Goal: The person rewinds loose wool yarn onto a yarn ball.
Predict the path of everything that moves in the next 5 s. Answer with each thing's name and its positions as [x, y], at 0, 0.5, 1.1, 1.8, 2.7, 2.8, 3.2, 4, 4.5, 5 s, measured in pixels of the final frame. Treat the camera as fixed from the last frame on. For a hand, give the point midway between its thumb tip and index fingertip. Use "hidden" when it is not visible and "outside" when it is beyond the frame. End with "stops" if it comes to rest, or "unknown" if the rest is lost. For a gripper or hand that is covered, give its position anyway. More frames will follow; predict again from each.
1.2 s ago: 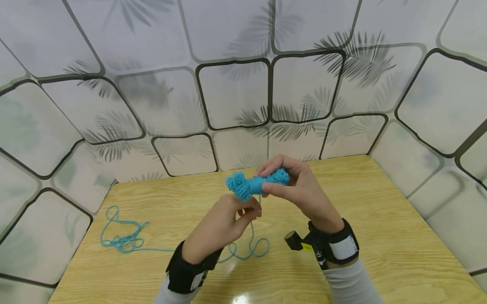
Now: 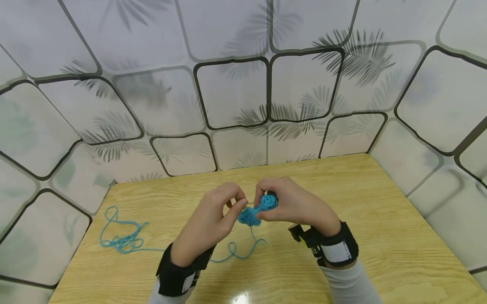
blue yarn ball with trailing strand: [258, 210] [263, 192] [263, 171] [256, 187] [257, 211] [259, 207] [263, 191] [259, 170] [255, 197] [257, 203]
left hand: [246, 205] [250, 209] [257, 210] [254, 205] [250, 206] [251, 206] [252, 207] [266, 214] [258, 202] [241, 200]
right hand: [256, 212] [260, 194] [263, 171] [262, 185] [255, 210] [256, 207] [259, 194] [265, 169] [263, 193] [260, 202]

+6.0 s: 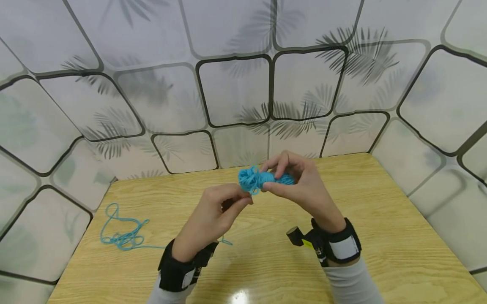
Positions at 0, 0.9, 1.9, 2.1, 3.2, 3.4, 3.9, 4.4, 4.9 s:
blue yarn ball with trailing strand: [265, 179] [261, 189] [269, 168] [262, 192] [269, 171] [270, 170] [259, 208] [258, 210] [265, 192]
left hand: [252, 202] [234, 188] [246, 201] [245, 198] [255, 207] [255, 207] [249, 202] [245, 201] [252, 206]
right hand: [271, 182] [256, 192] [264, 170] [261, 192] [263, 170] [266, 169] [255, 207] [255, 213] [257, 196]

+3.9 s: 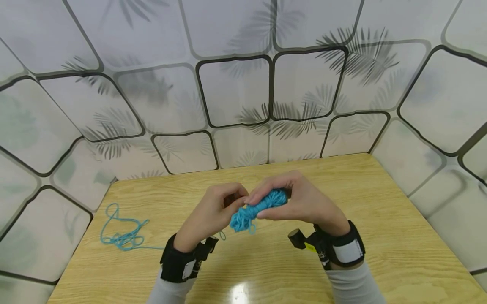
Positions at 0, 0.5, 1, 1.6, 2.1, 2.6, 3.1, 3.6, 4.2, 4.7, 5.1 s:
blue yarn ball with trailing strand: [259, 209] [258, 211] [265, 193] [264, 172] [261, 185] [260, 208] [263, 183] [271, 166] [259, 204] [259, 200] [264, 173]
left hand: [248, 202] [245, 202] [252, 206] [256, 206] [247, 196] [240, 191] [249, 202] [257, 207] [246, 197] [247, 199] [259, 208]
right hand: [255, 208] [255, 214] [257, 196] [259, 171] [259, 185] [255, 210] [257, 183] [267, 164] [256, 202] [254, 202] [258, 173]

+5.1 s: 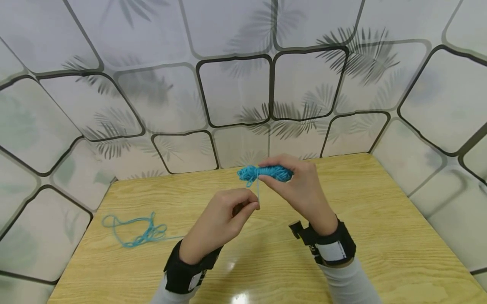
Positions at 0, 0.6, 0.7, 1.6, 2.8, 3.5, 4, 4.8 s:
blue yarn ball with trailing strand: [265, 173] [266, 172] [265, 174] [258, 203] [259, 186] [257, 203] [262, 172] [266, 197]
left hand: [259, 208] [259, 208] [258, 206] [242, 196] [252, 201] [246, 203] [262, 215] [258, 210]
right hand: [259, 172] [263, 169] [263, 172] [253, 201] [259, 184] [252, 203] [262, 170] [264, 195]

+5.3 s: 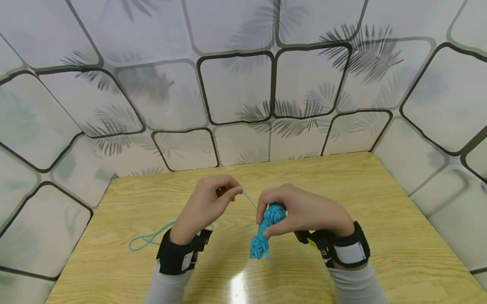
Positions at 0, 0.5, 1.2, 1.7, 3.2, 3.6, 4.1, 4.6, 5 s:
blue yarn ball with trailing strand: [266, 230] [265, 183] [272, 166] [263, 223] [264, 178] [257, 227] [262, 188] [261, 168] [261, 172]
left hand: [242, 194] [263, 219] [260, 211] [243, 195] [253, 215] [239, 192] [250, 205] [259, 210] [256, 210]
right hand: [260, 228] [263, 181] [272, 164] [259, 218] [266, 175] [254, 222] [255, 191] [265, 168] [267, 172]

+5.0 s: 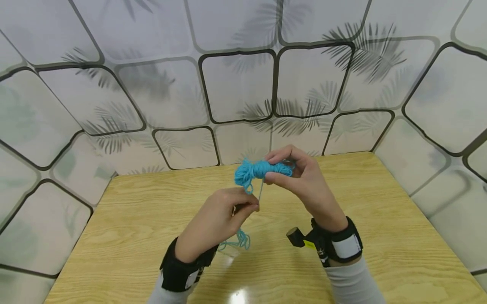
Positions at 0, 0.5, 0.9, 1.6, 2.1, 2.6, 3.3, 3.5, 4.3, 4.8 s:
blue yarn ball with trailing strand: [263, 171] [256, 233] [262, 213] [265, 173] [264, 165] [261, 179] [259, 208] [262, 191] [265, 166] [265, 214]
left hand: [258, 210] [249, 201] [244, 199] [254, 207] [257, 213] [255, 210] [244, 200] [251, 205] [256, 204] [248, 199]
right hand: [269, 172] [253, 226] [256, 212] [264, 170] [268, 163] [266, 177] [253, 208] [255, 193] [271, 165] [268, 204]

